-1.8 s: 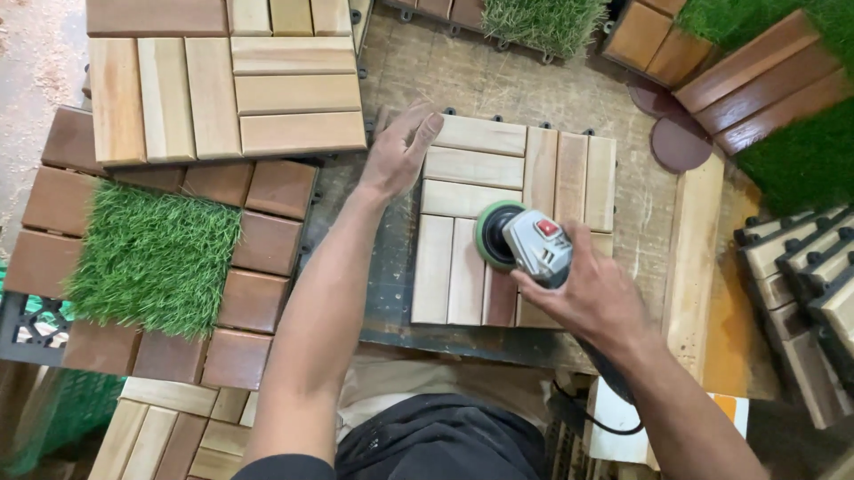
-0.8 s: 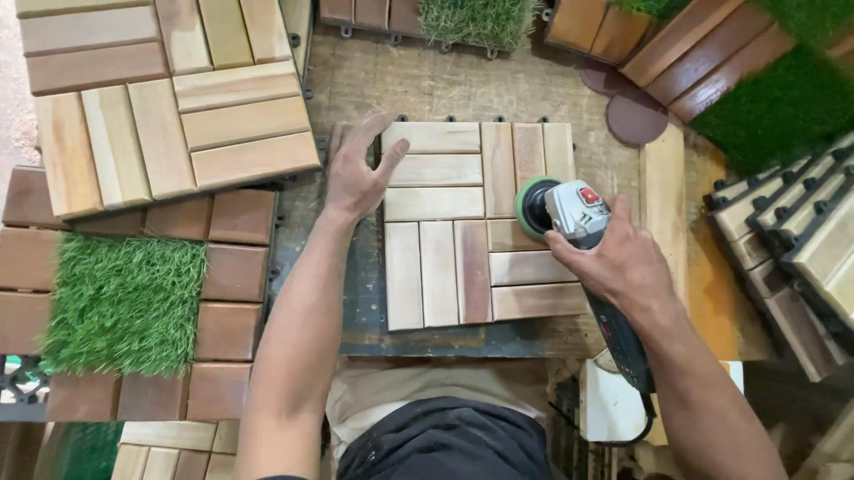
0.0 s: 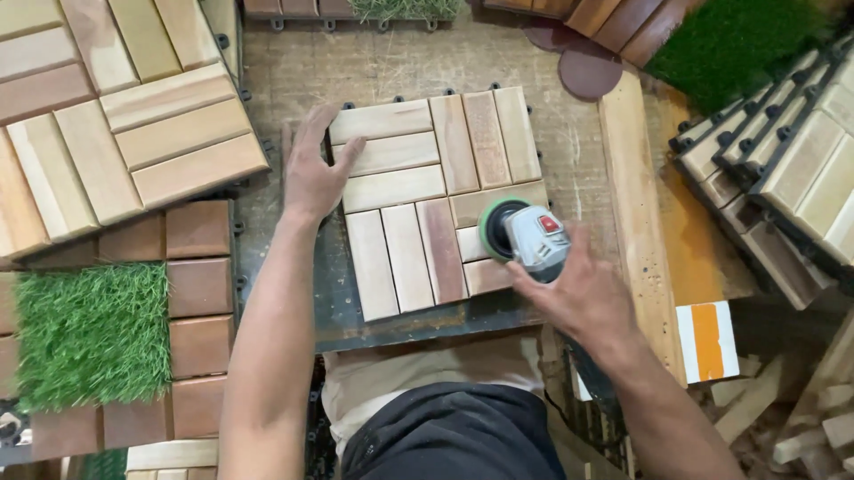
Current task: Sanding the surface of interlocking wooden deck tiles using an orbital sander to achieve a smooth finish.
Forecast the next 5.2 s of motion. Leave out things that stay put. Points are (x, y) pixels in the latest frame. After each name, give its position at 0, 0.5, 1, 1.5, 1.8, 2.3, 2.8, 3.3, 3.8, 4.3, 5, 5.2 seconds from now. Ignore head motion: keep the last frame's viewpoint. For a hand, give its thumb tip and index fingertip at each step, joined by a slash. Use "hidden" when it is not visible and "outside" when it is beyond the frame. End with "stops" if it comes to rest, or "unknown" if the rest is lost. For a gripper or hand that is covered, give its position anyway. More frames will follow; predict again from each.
orbital sander with green pad: (536, 245) (485, 261) (603, 237) (572, 187) (556, 149) (542, 121) (538, 120) (508, 135) (530, 146) (469, 91) (434, 75) (393, 80)
left hand: (365, 141)/(338, 111) (368, 142)/(341, 109) (424, 179)/(373, 135) (484, 271)/(449, 207) (485, 271)/(452, 209) (484, 269)/(453, 208) (484, 267)/(454, 207) (478, 260)/(450, 206) (461, 248)/(431, 216) (436, 231)/(405, 204) (437, 221)/(396, 182) (437, 220)/(396, 184)
right hand: (511, 270)/(565, 235) (468, 292)/(514, 242) (581, 254)/(628, 226) (550, 206)/(601, 180) (532, 164)/(587, 143) (520, 136)/(574, 111) (513, 136)/(570, 111) (484, 157)/(539, 130) (505, 166)/(563, 141) (443, 115)/(507, 77) (406, 100)/(474, 54) (371, 104)/(432, 55)

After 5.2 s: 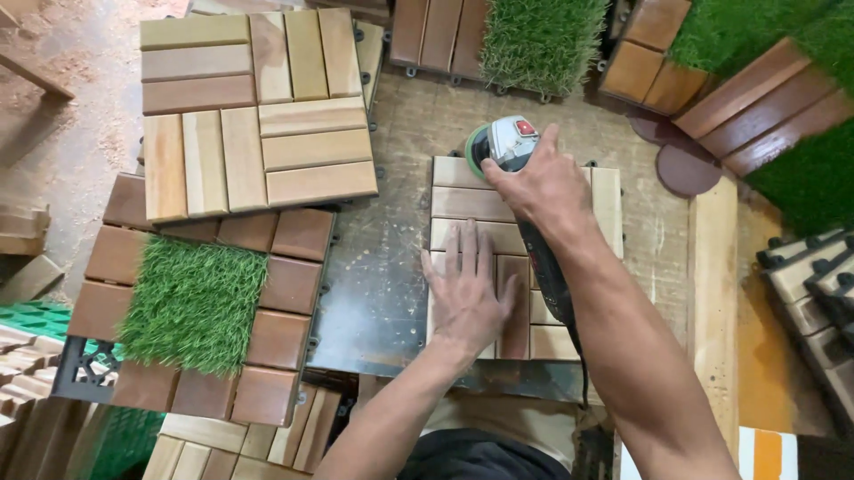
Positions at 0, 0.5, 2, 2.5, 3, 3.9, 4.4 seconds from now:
orbital sander with green pad: (512, 147) (481, 155) (473, 278) (478, 323) (500, 350) (647, 228) (660, 199)
left hand: (516, 278)/(485, 236) (474, 295)/(440, 258) (433, 349)/(411, 275) (347, 310)/(385, 248) (450, 267)/(445, 218) (533, 292)/(499, 233) (536, 251)/(504, 190)
right hand: (489, 164)/(552, 132) (460, 178)/(519, 142) (456, 307)/(496, 256) (466, 364)/(501, 300) (486, 389)/(527, 327) (619, 236)/(678, 220) (628, 207)/(690, 195)

